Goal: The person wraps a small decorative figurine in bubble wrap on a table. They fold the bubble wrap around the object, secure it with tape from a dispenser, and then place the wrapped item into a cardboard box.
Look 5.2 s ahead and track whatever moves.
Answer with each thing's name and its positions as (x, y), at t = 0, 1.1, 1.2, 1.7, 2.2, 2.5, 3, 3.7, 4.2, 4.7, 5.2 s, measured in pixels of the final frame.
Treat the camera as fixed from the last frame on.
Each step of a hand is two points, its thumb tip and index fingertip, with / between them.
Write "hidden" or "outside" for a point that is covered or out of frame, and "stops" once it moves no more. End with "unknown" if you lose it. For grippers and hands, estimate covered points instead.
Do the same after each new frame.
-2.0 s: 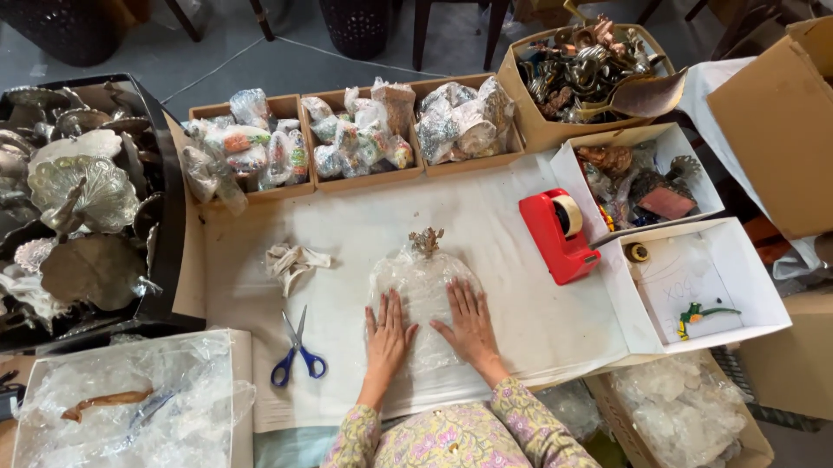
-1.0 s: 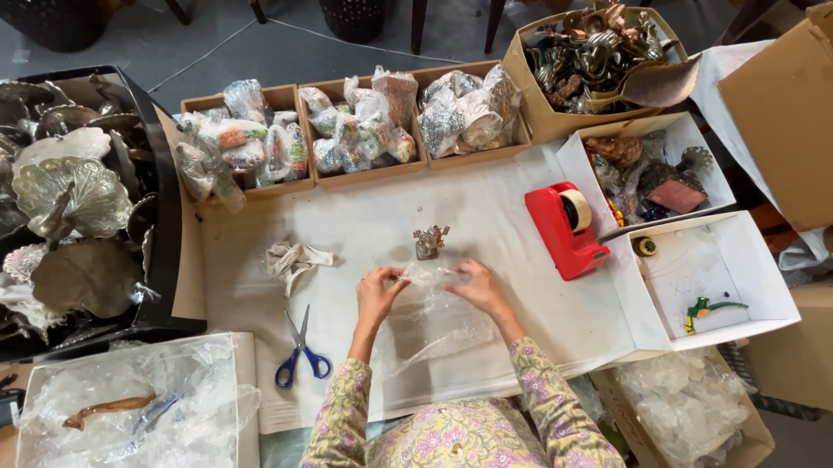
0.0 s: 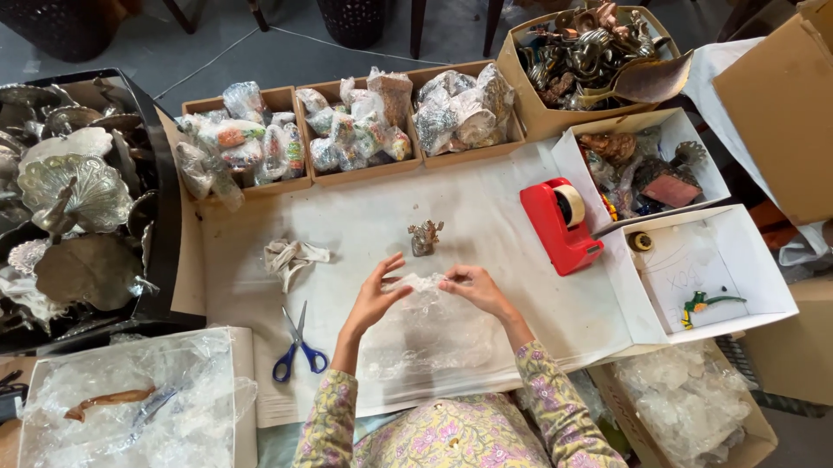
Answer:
clear bubble wrap sheet: (424, 316) (429, 312) (429, 312) (432, 312) (432, 313) (430, 312) (438, 316) (433, 334) (425, 317) (438, 306) (442, 305)
left hand: (409, 285)/(402, 260) (417, 276)/(407, 254) (417, 278)/(405, 259) (418, 291)/(419, 283) (414, 291)/(399, 287) (409, 281)/(398, 271) (424, 287)/(417, 276) (423, 288)/(419, 284) (345, 262)/(343, 261) (319, 263)/(302, 248) (391, 282)/(392, 283)
right hand: (441, 285)/(443, 284) (442, 277)/(446, 276) (441, 275)/(447, 277) (442, 274)/(444, 266) (444, 275)/(441, 269) (441, 276)/(440, 271) (438, 282)/(437, 281) (431, 289)/(431, 285) (446, 284)/(445, 281) (471, 268)/(470, 264) (474, 265)/(470, 264)

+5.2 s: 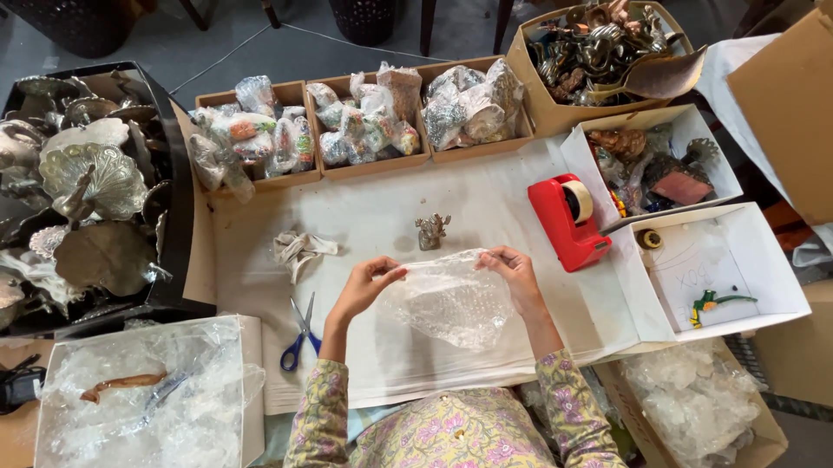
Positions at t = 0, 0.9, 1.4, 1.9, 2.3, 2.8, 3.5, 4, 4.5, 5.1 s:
clear bubble wrap sheet: (452, 296) (426, 284) (438, 300) (442, 310) (440, 301) (442, 272) (435, 271) (441, 273) (435, 279) (413, 280)
left hand: (402, 271)/(402, 273) (420, 274)/(412, 272) (426, 279)/(422, 271) (420, 289)/(423, 272) (412, 282)/(401, 267) (394, 275)/(384, 271) (405, 339)/(399, 327) (438, 301)/(427, 267) (429, 304)/(402, 271) (439, 308)/(440, 281)
right hand: (485, 258)/(481, 257) (439, 303)/(441, 293) (423, 302)/(433, 283) (431, 289)/(445, 280) (433, 291)/(451, 279) (465, 272)/(463, 254) (495, 307)/(475, 295) (463, 286)/(465, 281) (449, 293)/(469, 257) (459, 315)/(460, 304)

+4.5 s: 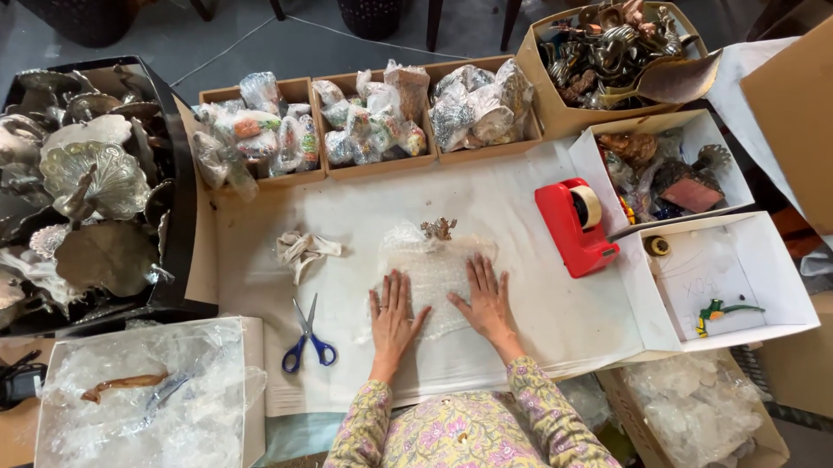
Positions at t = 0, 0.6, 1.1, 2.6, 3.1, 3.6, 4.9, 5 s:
clear bubble wrap sheet: (436, 282) (414, 281) stops
left hand: (429, 307)/(402, 274) (440, 311)/(441, 284) (451, 307)/(454, 288) (466, 310)/(470, 282) (474, 321)/(469, 281) (489, 336)/(481, 285) (478, 321)/(469, 279) (472, 317)/(462, 278)
right hand: (450, 296)/(471, 260) (460, 319)/(461, 308) (466, 320)/(472, 312) (463, 356)/(463, 317) (488, 312)/(497, 302) (482, 316)/(487, 314) (633, 355)/(637, 358) (639, 360)/(641, 361)

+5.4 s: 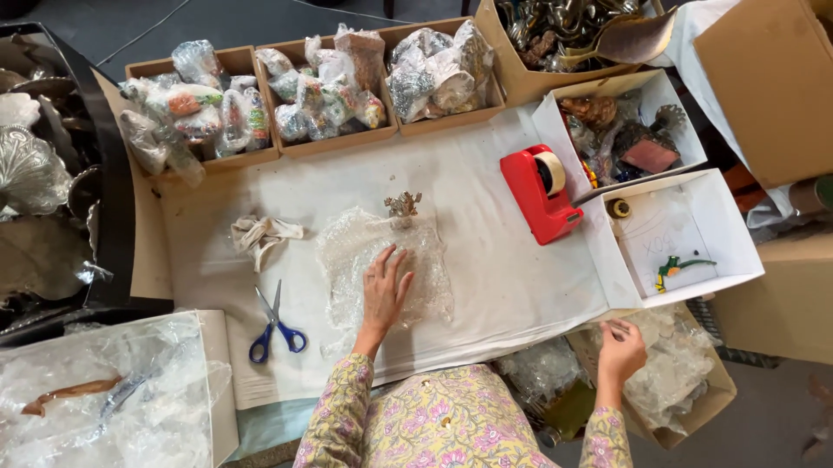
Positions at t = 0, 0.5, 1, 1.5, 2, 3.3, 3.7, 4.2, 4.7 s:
clear bubble wrap sheet: (383, 270) (383, 270) (383, 270) (383, 270) (383, 270) (383, 270) (383, 270) (384, 255) (378, 247)
small metal figurine: (404, 208) (404, 208) (407, 203) (499, 178) (388, 245) (393, 253) stops
left hand: (413, 274)/(402, 249) (397, 271)/(387, 250) (396, 281)/(378, 252) (402, 271)/(364, 246) (370, 257)/(356, 242) (389, 287)/(348, 259) (303, 316)/(288, 306) (338, 340)/(332, 320) (378, 315)/(372, 288)
right hand: (604, 323)/(613, 318) (573, 275)/(578, 275) (406, 211)/(417, 180) (516, 183)/(519, 178) (410, 242)/(410, 240) (407, 284)/(433, 236) (500, 265)/(512, 255) (443, 312)/(443, 295) (446, 278)/(448, 272)

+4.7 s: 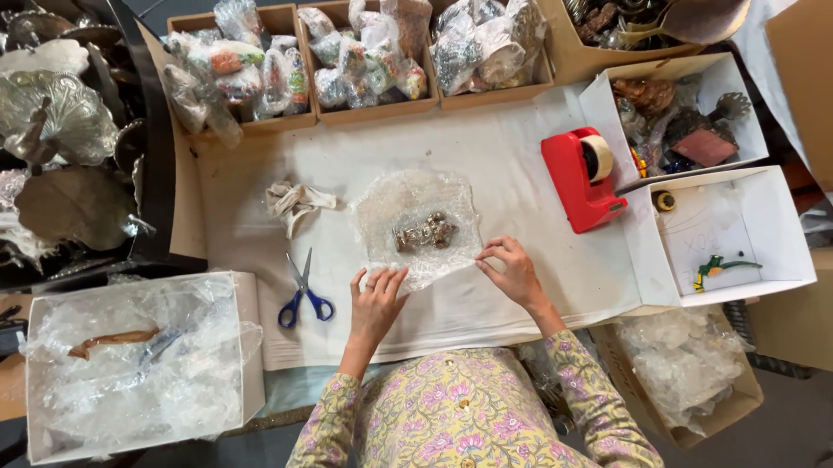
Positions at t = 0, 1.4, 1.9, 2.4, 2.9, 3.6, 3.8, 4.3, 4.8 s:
clear bubble wrap sheet: (416, 229) (412, 230) (415, 230) (418, 225) (427, 214) (424, 207) (428, 201) (428, 197) (421, 208)
left hand: (407, 296)/(403, 269) (417, 300)/(408, 286) (419, 306)/(411, 286) (410, 295)/(411, 285) (408, 251)/(409, 247) (419, 244)/(421, 226) (420, 240)/(420, 224) (421, 244)/(418, 219) (394, 256)/(376, 212)
right hand: (479, 265)/(481, 259) (430, 225)/(429, 225) (427, 230)/(423, 228) (442, 251)/(451, 231) (470, 241)/(473, 236) (457, 214)/(462, 202) (436, 245)/(438, 229) (422, 260)/(426, 221) (419, 262)/(426, 222)

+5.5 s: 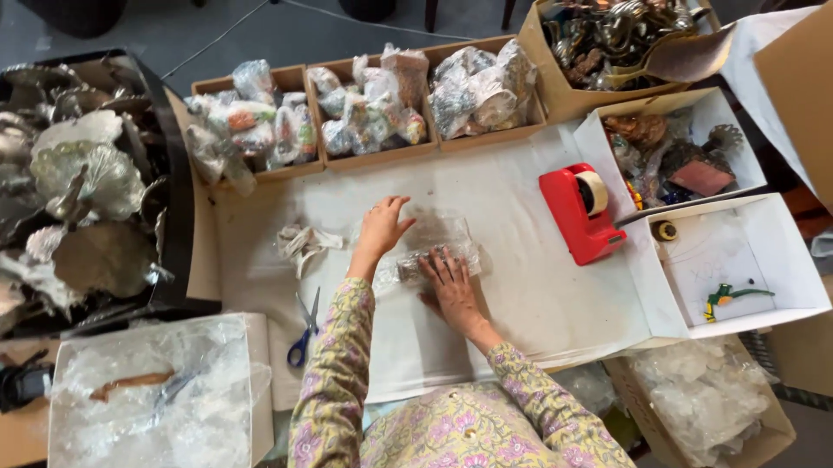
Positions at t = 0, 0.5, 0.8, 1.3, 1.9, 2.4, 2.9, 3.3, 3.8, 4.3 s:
clear bubble wrap sheet: (419, 250) (421, 250) (421, 258) (423, 264) (416, 268) stops
left hand: (413, 220)/(407, 198) (413, 235)/(404, 221) (425, 241)/(418, 231) (429, 265)/(420, 263) (425, 287)/(427, 264) (420, 294)/(424, 280) (421, 302)/(425, 291) (405, 317)/(421, 296) (387, 276)/(339, 254) (383, 289)/(361, 268)
right hand: (419, 294)/(422, 257) (420, 295)/(423, 256) (419, 296)/(423, 258) (418, 295)/(425, 266) (427, 296)/(430, 271) (437, 286)/(442, 253) (446, 284)/(429, 262) stops

